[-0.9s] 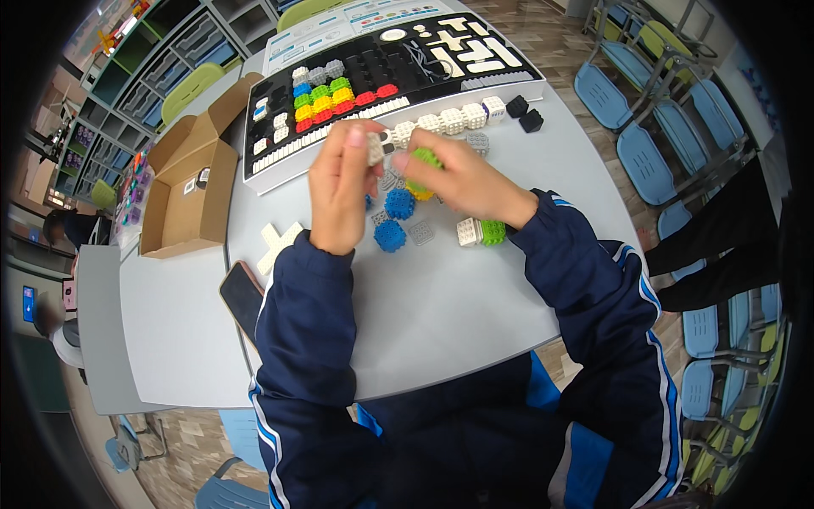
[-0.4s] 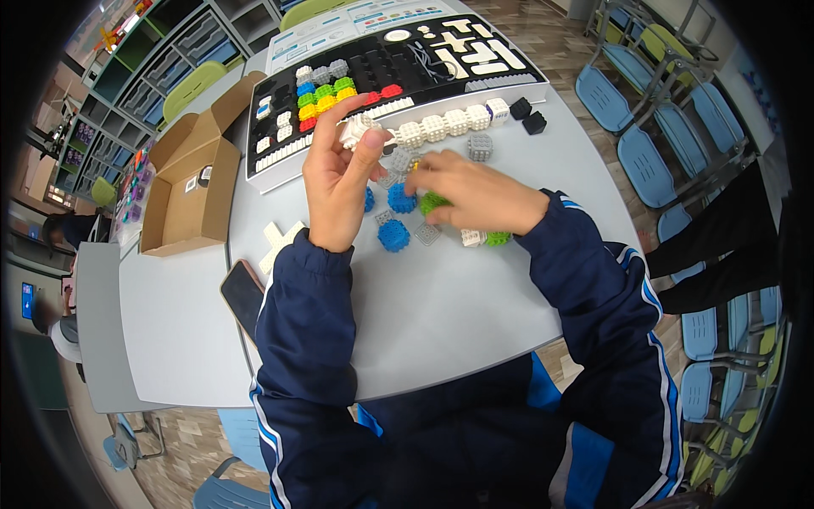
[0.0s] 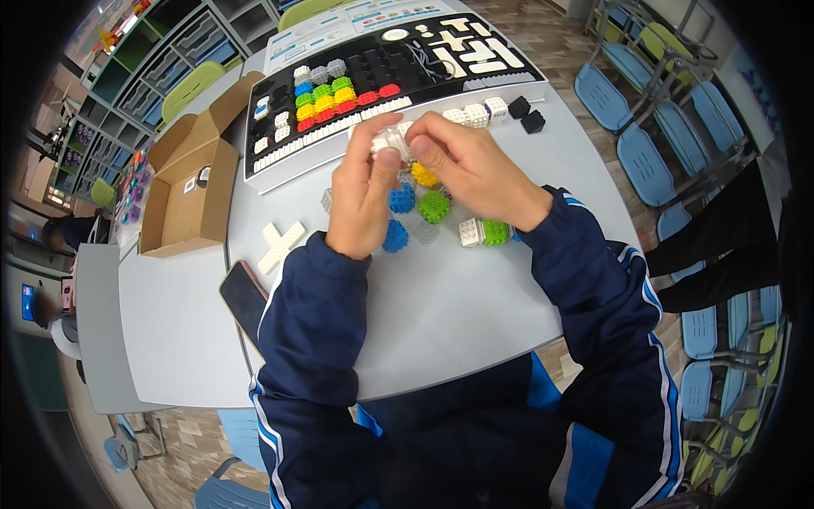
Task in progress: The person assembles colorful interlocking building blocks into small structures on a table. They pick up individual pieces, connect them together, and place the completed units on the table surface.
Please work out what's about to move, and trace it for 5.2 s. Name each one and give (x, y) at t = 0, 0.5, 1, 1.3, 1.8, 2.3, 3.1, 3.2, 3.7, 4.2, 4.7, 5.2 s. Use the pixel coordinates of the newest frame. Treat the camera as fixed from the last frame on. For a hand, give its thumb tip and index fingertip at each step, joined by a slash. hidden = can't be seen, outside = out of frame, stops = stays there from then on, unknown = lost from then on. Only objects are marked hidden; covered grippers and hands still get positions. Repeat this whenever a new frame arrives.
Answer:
white studded block: (388, 145) (412, 148) hidden hidden hidden hidden hidden hidden (375, 144) (357, 237) hidden hidden
flat white connector plate: hidden hidden hidden hidden hidden hidden hidden hidden hidden (422, 237) (410, 260) (410, 260)
blue studded block: (515, 233) (515, 233) (515, 233) (515, 233) (515, 233) (515, 233) (515, 233) (515, 233) (515, 233) (515, 233) (515, 233) (469, 245)
left hand: (388, 142)/(399, 121) (411, 150)/(419, 138) (414, 151)/(422, 143) (410, 151)/(422, 144) (410, 151)/(422, 144) (408, 149)/(422, 147) (420, 158)/(431, 147) (417, 158)/(429, 147) (384, 132)/(398, 129) (367, 251)/(348, 227) (369, 246)/(351, 222) (364, 244)/(340, 224)
right hand: (408, 148)/(416, 151) (417, 152)/(419, 156) (418, 155)/(419, 158) (416, 155)/(417, 160) (418, 154)/(412, 155) (416, 152)/(407, 157) (437, 146)/(411, 171) (434, 147)/(411, 169) (412, 147)/(428, 173) (434, 254)/(409, 229) (497, 240)/(477, 201) (484, 244)/(467, 218)

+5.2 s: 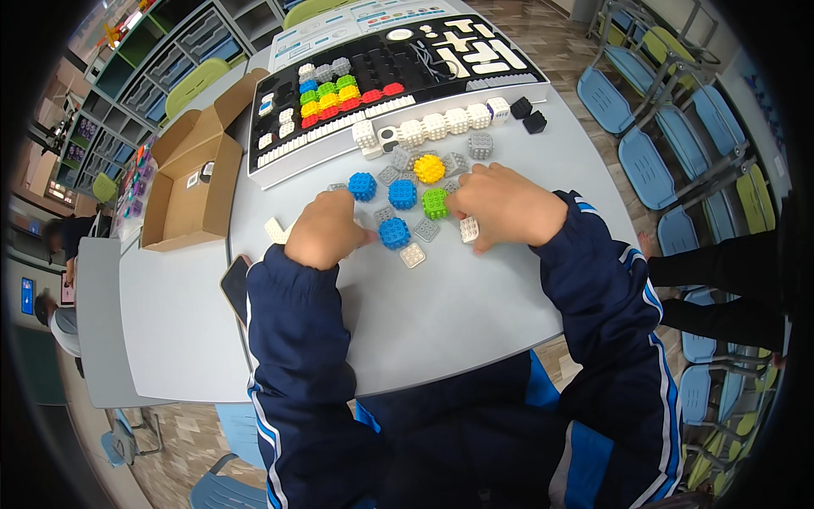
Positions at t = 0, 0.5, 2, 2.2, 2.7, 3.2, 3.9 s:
white and green block assembly: (474, 229) (424, 214) (414, 201) (415, 201) (414, 200) (413, 200) (352, 163)
blue studded block: (475, 239) (428, 250) (450, 165) (449, 171) (449, 170) (449, 169) (492, 160)
left hand: (366, 240)/(342, 220) (423, 235)/(413, 184) (447, 192)/(451, 195) stops
right hand: (484, 241)/(468, 216) (448, 217)/(438, 182) (426, 145)/(428, 172) (428, 146)/(423, 168) (428, 141)/(435, 170) (432, 138)/(437, 167) (485, 187)/(483, 160)

